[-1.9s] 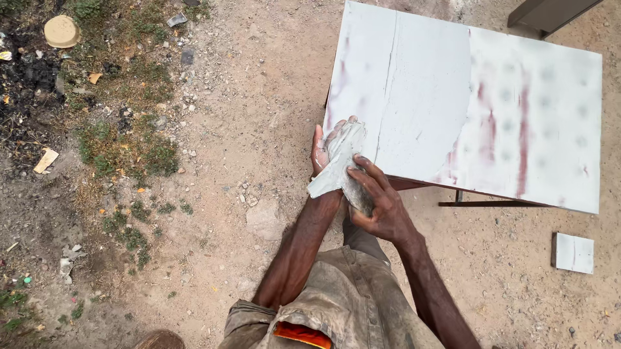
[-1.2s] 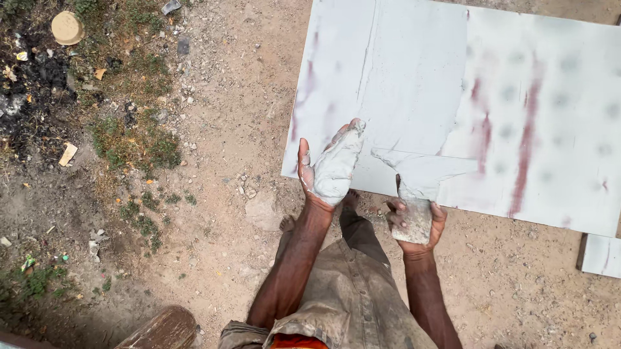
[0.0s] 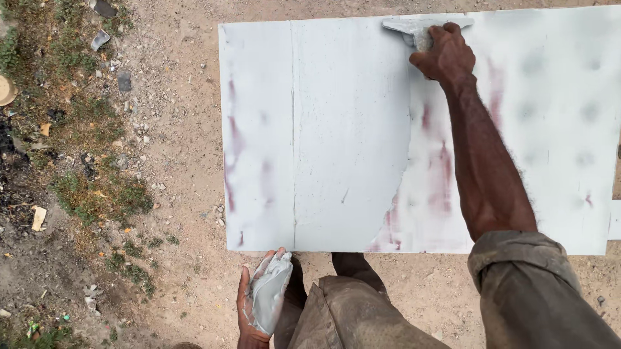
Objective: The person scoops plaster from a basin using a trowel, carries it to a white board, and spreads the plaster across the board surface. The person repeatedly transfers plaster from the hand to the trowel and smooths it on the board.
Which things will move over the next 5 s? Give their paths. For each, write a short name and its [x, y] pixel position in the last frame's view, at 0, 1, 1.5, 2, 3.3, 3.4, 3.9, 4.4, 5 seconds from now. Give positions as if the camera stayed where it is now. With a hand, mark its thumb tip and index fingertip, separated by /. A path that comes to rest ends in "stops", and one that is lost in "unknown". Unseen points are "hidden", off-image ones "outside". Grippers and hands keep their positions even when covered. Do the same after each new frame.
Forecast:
T-shaped plaster trowel: [425, 31] [425, 137] [365, 226] [350, 282] [451, 34] [451, 32] [449, 39] [442, 176] [347, 252]
lump of grey plaster: [269, 293] [273, 284] [237, 314] [282, 273] [442, 43] [441, 41] [439, 45] hidden hidden
left hand: [243, 267]/[274, 251] [243, 260]/[278, 242] [207, 288]/[249, 269] [260, 253]/[306, 232] [285, 265]/[304, 247] [291, 262]/[310, 245] [295, 261]/[314, 243] [282, 276]/[308, 251] [270, 254]/[292, 238]
right hand: [420, 63]/[434, 34] [415, 164]/[433, 136] [343, 247]/[369, 229] [354, 309]/[352, 264] [452, 66]/[468, 35] [451, 64]/[467, 31] [448, 70]/[462, 40] [428, 203]/[451, 176] [342, 283]/[358, 250]

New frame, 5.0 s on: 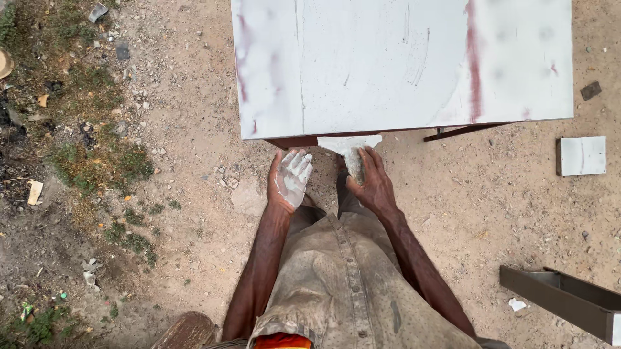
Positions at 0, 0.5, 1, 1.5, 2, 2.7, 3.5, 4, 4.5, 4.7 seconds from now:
T-shaped plaster trowel: [350, 150] [333, 154] outside outside outside [325, 124] [317, 154] [374, 100] [398, 109] [387, 131]
lump of grey plaster: hidden [307, 140] [267, 203] [279, 236] [278, 235] [261, 224] [314, 136] [293, 141] [360, 108] [372, 106]
left hand: [279, 152]/[298, 150] [256, 123]/[294, 99] [223, 191]/[249, 170] [240, 226]/[262, 208] [239, 224]/[263, 207] [225, 210]/[250, 188] [280, 122]/[316, 101] [248, 124]/[286, 95] [339, 64]/[377, 69] [367, 46]/[396, 63]
right hand: [348, 181]/[360, 149] [339, 187]/[331, 151] [323, 6]/outside outside outside [328, 139]/[340, 126] [340, 194]/[331, 153] [389, 126]/[368, 106] [416, 122]/[401, 103] [412, 125]/[378, 122]

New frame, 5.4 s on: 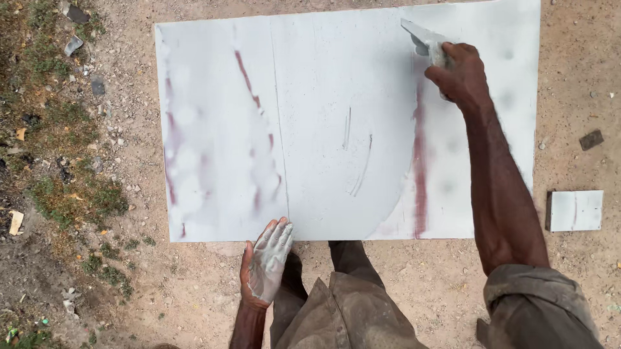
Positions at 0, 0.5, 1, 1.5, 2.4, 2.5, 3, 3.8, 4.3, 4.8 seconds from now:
T-shaped plaster trowel: [432, 47] [425, 25] [430, 54] [411, 190] [295, 267] [309, 253] [305, 49] [300, 25] [305, 75] [325, 245]
lump of grey plaster: [421, 47] [415, 33] [418, 59] [376, 119] [287, 246] [278, 249] [246, 302] [255, 324] [243, 317] [236, 310]
left hand: [248, 239]/[275, 220] [257, 261]/[285, 241] [257, 260]/[284, 239] [247, 272]/[279, 246] [243, 229]/[291, 202] [219, 230]/[269, 197] [209, 286]/[242, 258] [215, 312]/[246, 285] [208, 303]/[239, 273] [203, 289]/[235, 263]
right hand: [434, 73]/[448, 45] [426, 55]/[439, 24] [430, 80]/[442, 50] [401, 216]/[423, 191] [301, 304]/[297, 266] [319, 289]/[316, 248] [306, 75]/[320, 46] [300, 51]/[313, 23] [306, 91]/[318, 72] [325, 265]/[340, 244]

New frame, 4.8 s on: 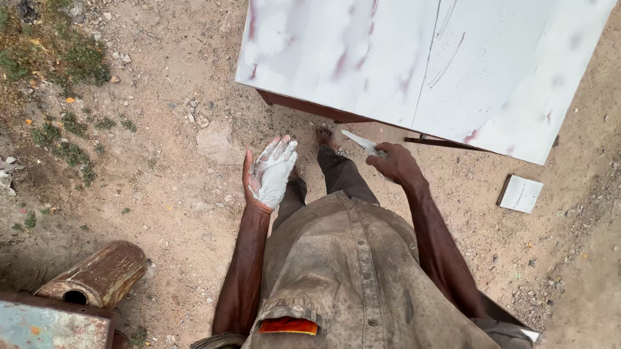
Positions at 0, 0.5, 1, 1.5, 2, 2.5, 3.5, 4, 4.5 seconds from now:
T-shaped plaster trowel: [367, 145] [450, 161] [318, 153] [395, 159] [346, 96] [341, 103] [340, 158] [385, 153] [428, 165]
lump of grey plaster: [274, 180] [361, 154] [255, 142] [282, 157] [236, 198] [233, 202] [293, 144] [374, 133] [421, 148]
left hand: [248, 150]/[280, 137] [356, 99]/[402, 102] [188, 128]/[237, 87] [243, 131]/[297, 107] [195, 183]/[234, 162] [196, 184]/[233, 164] [247, 116]/[296, 89] [379, 81]/[409, 80] [380, 51]/[457, 36]
right hand: [366, 160]/[377, 150] [449, 199]/[437, 152] [327, 189]/[324, 149] [408, 179]/[389, 157] [345, 121]/[361, 97] [342, 126]/[355, 112] [346, 195]/[346, 157] [417, 155]/[378, 151] [469, 161]/[427, 156]

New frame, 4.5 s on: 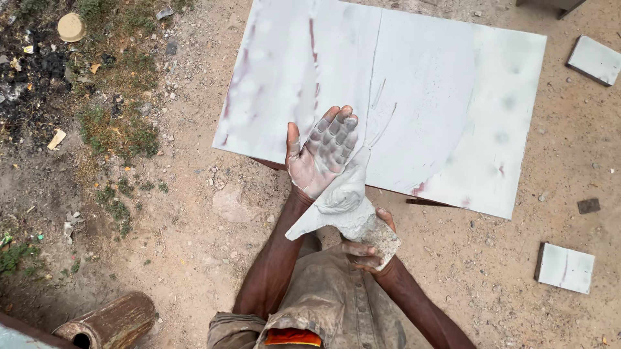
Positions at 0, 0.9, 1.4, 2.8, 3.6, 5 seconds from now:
T-shaped plaster trowel: [347, 211] [374, 177] [398, 183] [474, 77] [400, 198] [453, 139]
lump of grey plaster: [340, 197] [346, 161] [375, 127] [331, 221] [289, 222] [330, 148]
left hand: [285, 122]/[333, 108] [309, 131]/[351, 124] [357, 85]/[403, 99] [317, 188]/[341, 188] [286, 186]/[312, 190] [301, 116]/[349, 108]
right hand: [387, 209]/[343, 203] [375, 219]/[379, 178] [404, 201]/[402, 173] [467, 100]/[481, 80] [376, 217]/[404, 202] [453, 160]/[452, 140]

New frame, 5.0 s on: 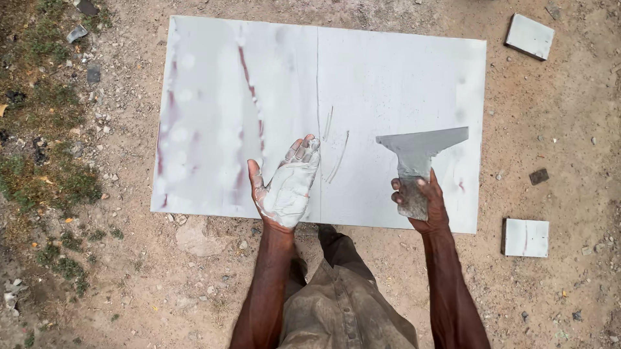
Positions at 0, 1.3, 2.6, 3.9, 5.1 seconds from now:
T-shaped plaster trowel: [415, 160] [192, 7] [310, 219] [328, 40] [344, 167]
lump of grey plaster: [289, 192] [258, 277] [266, 211] [261, 300] [242, 287]
left hand: [251, 163]/[303, 144] [214, 283]/[238, 243] [213, 198]/[253, 159] [227, 283]/[254, 263] [214, 264]/[247, 240]
right hand: [418, 184]/[414, 159] [210, 27]/outside [315, 255]/[314, 220] [326, 61]/[339, 39] [347, 186]/[358, 170]

